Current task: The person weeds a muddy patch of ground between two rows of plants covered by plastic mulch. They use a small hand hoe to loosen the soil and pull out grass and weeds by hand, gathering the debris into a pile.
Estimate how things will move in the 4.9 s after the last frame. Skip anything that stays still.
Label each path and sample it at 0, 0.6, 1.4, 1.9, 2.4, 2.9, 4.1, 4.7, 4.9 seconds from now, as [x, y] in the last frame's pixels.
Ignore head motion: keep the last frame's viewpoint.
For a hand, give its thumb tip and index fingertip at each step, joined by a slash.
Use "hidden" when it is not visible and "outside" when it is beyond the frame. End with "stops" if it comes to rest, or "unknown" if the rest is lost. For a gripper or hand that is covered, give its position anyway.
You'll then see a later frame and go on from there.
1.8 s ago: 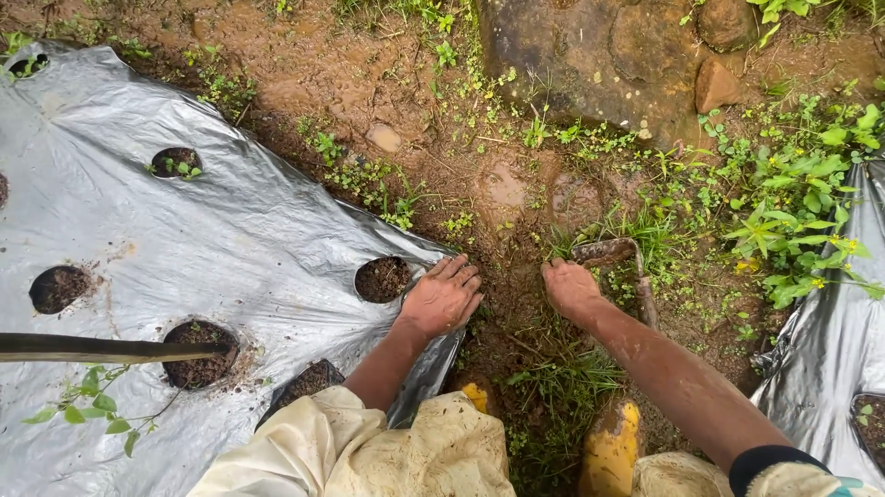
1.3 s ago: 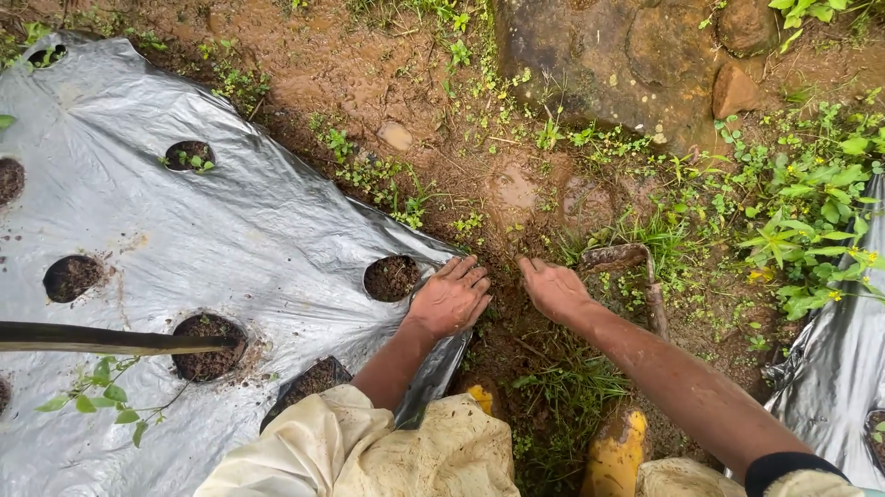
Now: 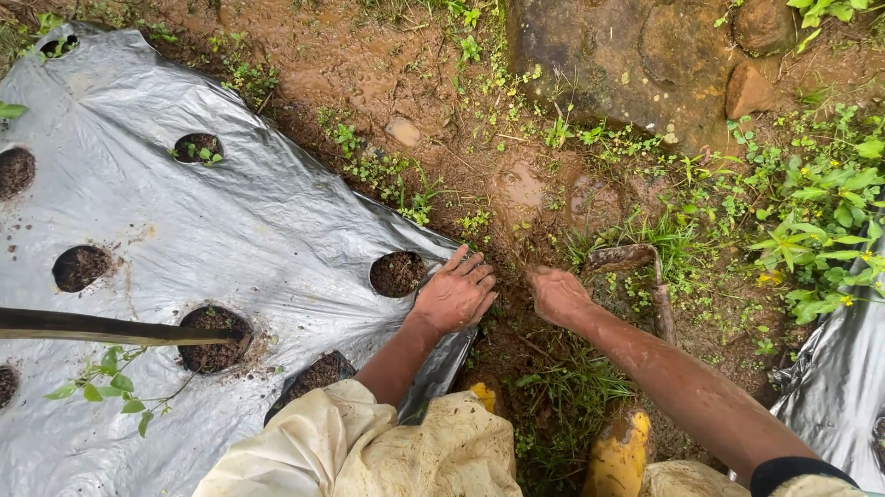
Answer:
small hand hoe with wooden handle: [661, 294] [661, 294] [728, 298] [797, 354] [778, 351] [787, 348] stops
left hand: [498, 295]/[490, 283] [501, 299]/[491, 284] [617, 299]/[610, 285] [628, 306]/[630, 294] [627, 320]/[640, 298] [628, 312]/[638, 287] [609, 313]/[617, 289] [601, 320]/[617, 295] [595, 320]/[611, 295]
right hand: [539, 293]/[538, 283] [654, 334]/[673, 315] [715, 324]/[729, 326] [772, 371]/[785, 377] [758, 360]/[790, 362] [668, 308]/[680, 287] [668, 302]/[672, 289] [649, 329]/[649, 316] [647, 313]/[650, 296]

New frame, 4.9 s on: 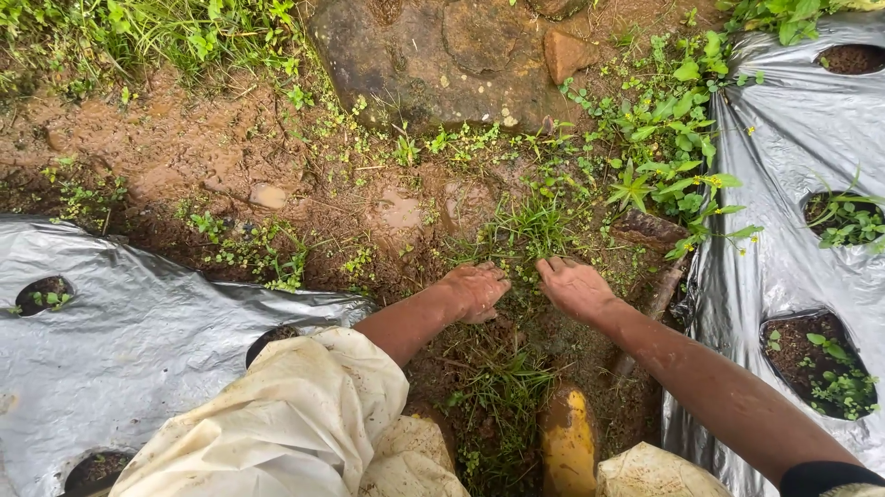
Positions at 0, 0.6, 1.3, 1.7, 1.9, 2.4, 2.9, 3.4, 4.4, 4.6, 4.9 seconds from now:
left hand: [494, 315]/[506, 284] [493, 316]/[504, 285] [503, 315]/[514, 286] [497, 315]/[509, 285] [498, 317]/[509, 286] [498, 312]/[508, 282] [494, 311]/[502, 281] [488, 310]/[497, 280] [479, 310]/[488, 281] [479, 307]/[487, 278] [475, 304]/[482, 276]
right hand: [544, 289]/[544, 271] [545, 330]/[546, 318] [550, 333]/[557, 325] [559, 298]/[591, 303] [567, 295]/[585, 293] [557, 335]/[550, 324] [555, 298]/[565, 278] [547, 322]/[550, 318] [532, 295]/[527, 287] [524, 343]/[515, 333] [513, 290]/[511, 278]

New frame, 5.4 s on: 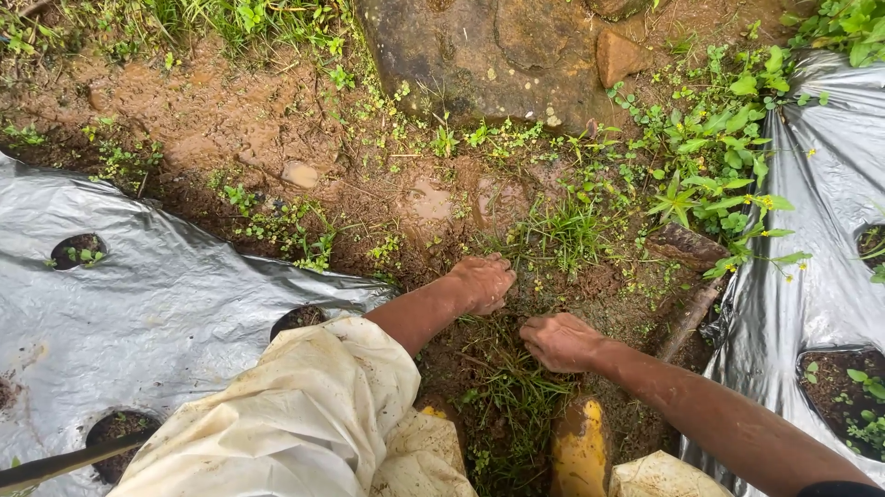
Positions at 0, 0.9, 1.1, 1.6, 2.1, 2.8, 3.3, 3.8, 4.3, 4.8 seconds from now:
left hand: [502, 303]/[510, 275] [490, 300]/[493, 275] [490, 300]/[492, 274] [485, 279]/[480, 271] [492, 282]/[483, 272] [508, 289]/[499, 278] [508, 294]/[501, 278] [510, 289]/[500, 278] [501, 291]/[495, 274] [518, 292]/[509, 279]
right hand: [530, 341]/[524, 332] [534, 268]/[545, 265] [523, 285]/[526, 285] [526, 267]/[528, 262] [526, 277]/[529, 266] [556, 337]/[549, 327] [568, 261]/[570, 255] [555, 319]/[552, 308] [571, 278]/[581, 268] [564, 293]/[573, 279]

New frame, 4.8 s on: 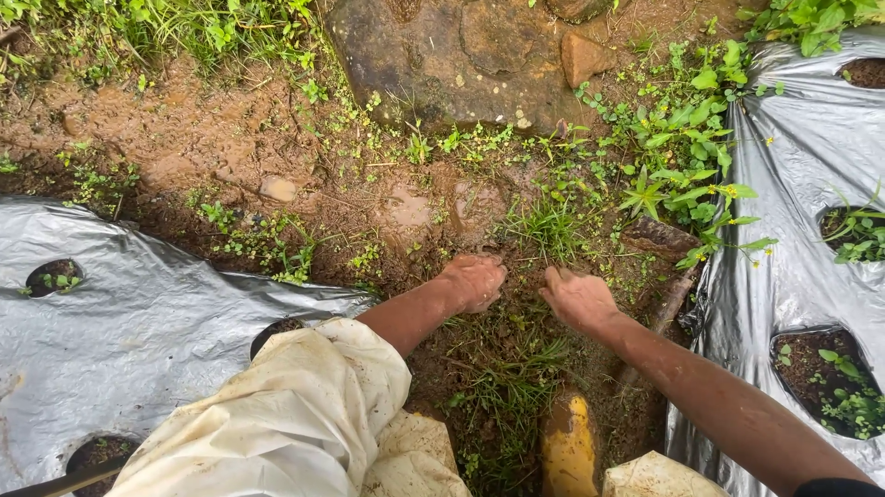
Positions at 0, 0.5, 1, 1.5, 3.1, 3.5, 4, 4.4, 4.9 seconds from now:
small hand hoe with wooden handle: [682, 286] [682, 286] [682, 286] [682, 286] [682, 286] [677, 294] [676, 260] [622, 222] [616, 221]
left hand: [499, 295]/[491, 283] [496, 295]/[493, 275] [495, 290]/[492, 272] [488, 291]/[484, 273] [528, 300]/[526, 280] [554, 284]/[584, 271] [527, 237]/[527, 229] [518, 238]/[511, 247] [510, 229]/[504, 240]
right hand: [544, 293]/[553, 279] [568, 273]/[575, 269] [529, 283]/[534, 274] [559, 256]/[565, 253] [637, 310]/[649, 311] [652, 323]/[673, 328] [662, 287]/[675, 288] [610, 257]/[626, 246] [606, 253]/[623, 243]

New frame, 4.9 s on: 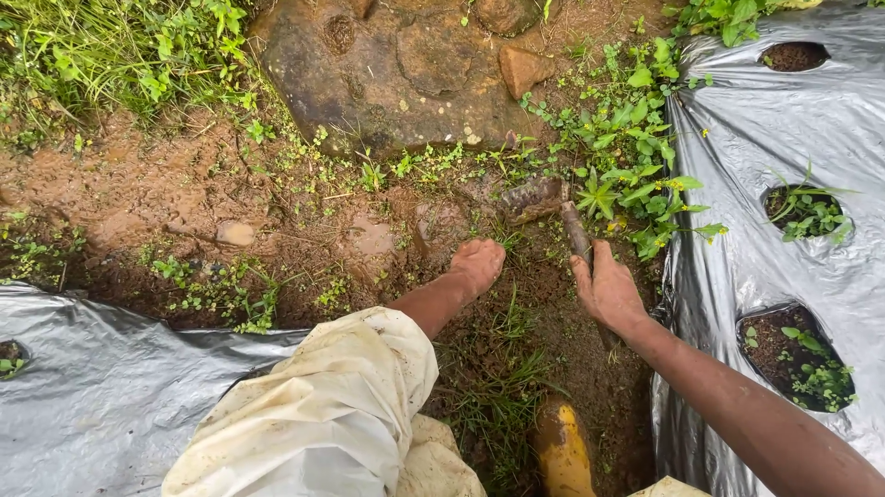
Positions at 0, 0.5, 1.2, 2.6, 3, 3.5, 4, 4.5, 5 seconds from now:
small hand hoe with wooden handle: [575, 228] [568, 235] [560, 248] [541, 301] [524, 329] stops
tuft of green grass: [502, 239] [503, 243] [505, 252] [489, 296] [485, 310] stops
left hand: [477, 244]/[473, 256] [477, 243]/[474, 253] [478, 252]/[476, 259] [455, 277]/[464, 273] [469, 307]/[468, 307] stops
right hand: [569, 261]/[585, 248] [572, 260]/[585, 249] [567, 265]/[579, 253] [546, 331]/[556, 317] [542, 303]/[546, 296] [538, 278]/[542, 275] [523, 297]/[523, 301] [526, 282]/[538, 278] [529, 289]/[532, 296]

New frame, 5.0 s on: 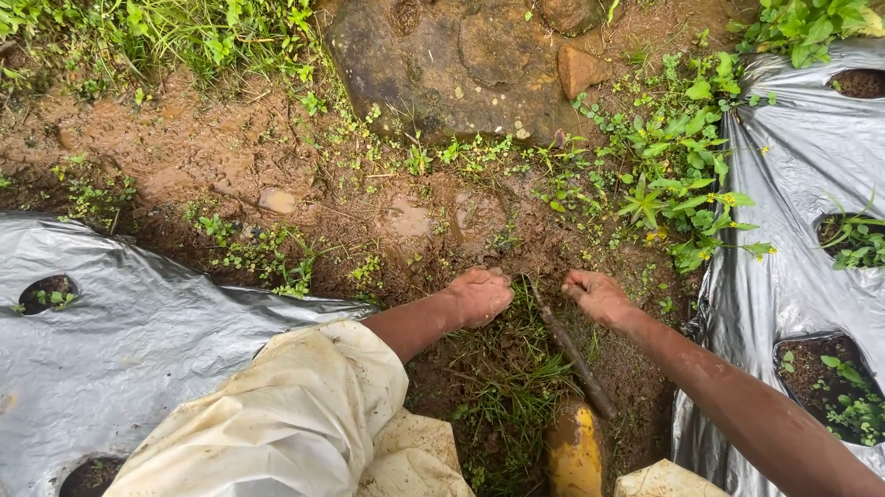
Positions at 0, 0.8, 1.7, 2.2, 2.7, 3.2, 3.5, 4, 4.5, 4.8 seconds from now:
small hand hoe with wooden handle: [556, 327] [561, 333] [579, 308] [608, 254] [592, 242] [586, 246] [591, 247] [619, 257] [598, 267] [589, 295]
left hand: [498, 304]/[495, 304] [512, 308]/[489, 300] [512, 248]/[507, 239] [508, 253]/[502, 251] [513, 253]/[510, 243] [515, 260]/[515, 250] [514, 270]/[517, 264] [530, 313]/[522, 315] [541, 292]/[521, 289] [538, 275]/[530, 268]
right hand: [565, 289]/[567, 297] [550, 315]/[565, 308] [581, 329]/[588, 308] [594, 279]/[608, 269] [579, 264]/[590, 255] [577, 265]/[588, 255] [580, 270]/[590, 261] [606, 279]/[618, 270] [600, 286]/[603, 284] [606, 314]/[614, 314]

